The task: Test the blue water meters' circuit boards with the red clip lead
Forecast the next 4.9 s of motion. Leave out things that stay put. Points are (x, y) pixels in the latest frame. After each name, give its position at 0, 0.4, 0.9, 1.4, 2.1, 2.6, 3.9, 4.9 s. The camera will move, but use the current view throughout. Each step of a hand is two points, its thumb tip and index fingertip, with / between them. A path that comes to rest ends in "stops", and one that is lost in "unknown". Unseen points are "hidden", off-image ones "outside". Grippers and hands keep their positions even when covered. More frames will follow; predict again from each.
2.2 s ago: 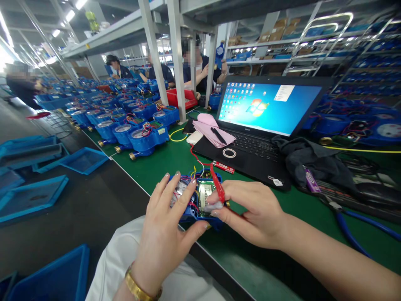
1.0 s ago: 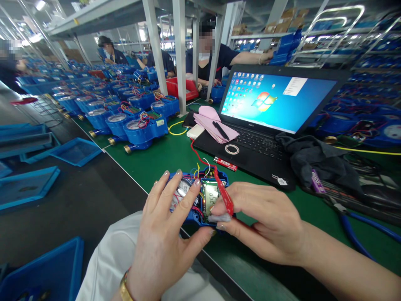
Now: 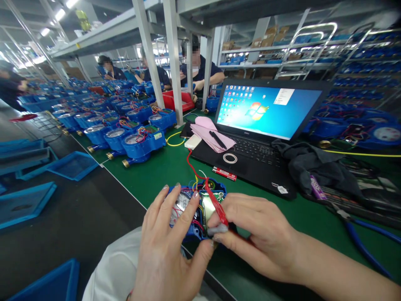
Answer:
red clip lead with grey probe: (221, 215) (222, 215) (218, 217) (217, 207) (231, 210) (208, 165) (209, 177) (215, 182)
blue water meter with open circuit board: (197, 212) (197, 214) (195, 215) (198, 216) (204, 227) stops
red lighter: (224, 173) (224, 173) (224, 173) (224, 173) (224, 173) (218, 170) (232, 166) (247, 183)
left hand: (201, 234)/(197, 200) (201, 235)/(197, 200) (200, 235)/(180, 194) (203, 234)/(185, 196) (229, 207)/(244, 200) (212, 164)/(207, 168) (209, 166)/(209, 186) (216, 171)/(207, 195)
right hand: (215, 233)/(210, 236) (215, 232)/(213, 237) (216, 233)/(214, 240) (216, 224)/(214, 229) (236, 186)/(229, 199) (218, 187)/(219, 180) (228, 173)/(220, 170) (237, 188)/(248, 193)

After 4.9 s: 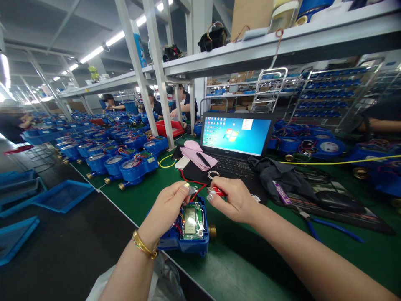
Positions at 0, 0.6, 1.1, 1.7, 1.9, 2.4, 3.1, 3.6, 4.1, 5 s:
red lighter: (217, 191) (211, 192) (211, 192) (210, 192) (210, 192) (267, 150) (235, 163) (215, 186) (210, 191) (219, 180)
dark grey cloth: (283, 178) (283, 178) (283, 178) (283, 178) (283, 178) (279, 177) (254, 208) (231, 225) (234, 226) (230, 221)
right hand: (208, 195)/(218, 199) (205, 194)/(214, 201) (205, 194)/(214, 201) (206, 194)/(215, 202) (206, 194)/(215, 202) (253, 156)/(262, 161) (226, 168)/(232, 177) (204, 195)/(203, 193) (200, 195)/(203, 199) (207, 186)/(211, 192)

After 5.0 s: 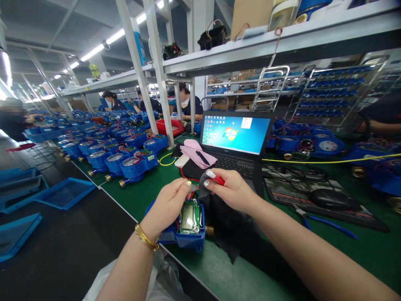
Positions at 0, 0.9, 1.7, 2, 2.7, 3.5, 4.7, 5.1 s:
red clip lead with grey probe: (193, 187) (190, 184) (188, 181) (189, 187) (200, 193) (195, 214) (194, 219) (193, 219)
red lighter: (216, 177) (218, 184) (220, 201) hidden hidden (220, 198) stops
dark grey cloth: (227, 217) (230, 226) (304, 182) stops
left hand: (191, 181)/(188, 199) (192, 183)/(188, 192) (189, 180)/(194, 186) (192, 188)/(200, 181) (193, 236)/(182, 192) (204, 253)/(182, 204) (201, 245)/(181, 204) (198, 240)/(182, 203)
right hand: (205, 182)/(208, 188) (223, 188)/(226, 186) (218, 192)/(225, 192) (202, 178)/(202, 200) (200, 215)/(195, 199) (190, 229)/(191, 233) (190, 229)/(195, 237) (189, 228)/(195, 236)

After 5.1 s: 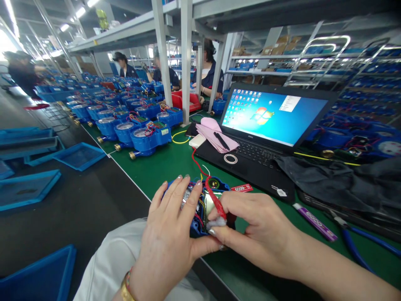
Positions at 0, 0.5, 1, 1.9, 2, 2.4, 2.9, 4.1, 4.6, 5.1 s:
red clip lead with grey probe: (221, 211) (226, 206) (232, 201) (228, 215) (226, 216) (224, 213) (222, 221) (209, 207) (203, 215) (208, 210)
left hand: (220, 234)/(202, 188) (224, 240)/(202, 185) (214, 234)/(204, 187) (209, 230)/(204, 187) (209, 229)/(204, 187) (208, 231)/(202, 186) (209, 224)/(202, 183) (206, 223)/(192, 179) (198, 230)/(196, 182) (202, 227)/(200, 180)
right hand: (214, 222)/(222, 232) (225, 220)/(217, 226) (222, 219)/(220, 218) (220, 228)/(214, 229) (219, 228)/(213, 229) (216, 222)/(211, 225) (223, 222)/(212, 232) (218, 220)/(220, 232) (209, 228)/(214, 235) (217, 220)/(217, 233)

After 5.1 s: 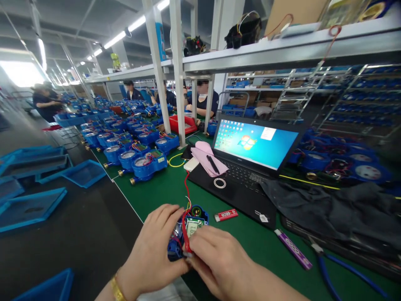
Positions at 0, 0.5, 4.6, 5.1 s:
red clip lead with grey probe: (187, 242) (198, 244) hidden hidden
left hand: (187, 256)/(187, 212) (192, 257)/(187, 212) (192, 247)/(193, 214) (182, 238)/(192, 214)
right hand: (191, 252)/(192, 263) (191, 259)/(185, 253) unknown

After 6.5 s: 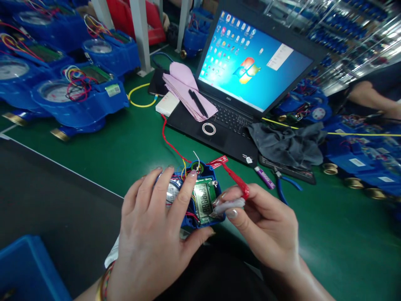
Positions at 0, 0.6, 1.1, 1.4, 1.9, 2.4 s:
red clip lead with grey probe: (242, 191) (229, 201) (222, 203) (219, 206) (216, 206) (214, 213)
right hand: (222, 209)/(223, 202) (216, 216)/(212, 217) (215, 219)/(210, 222) (214, 218)/(208, 222) (214, 219)/(206, 220) (214, 223)/(205, 224)

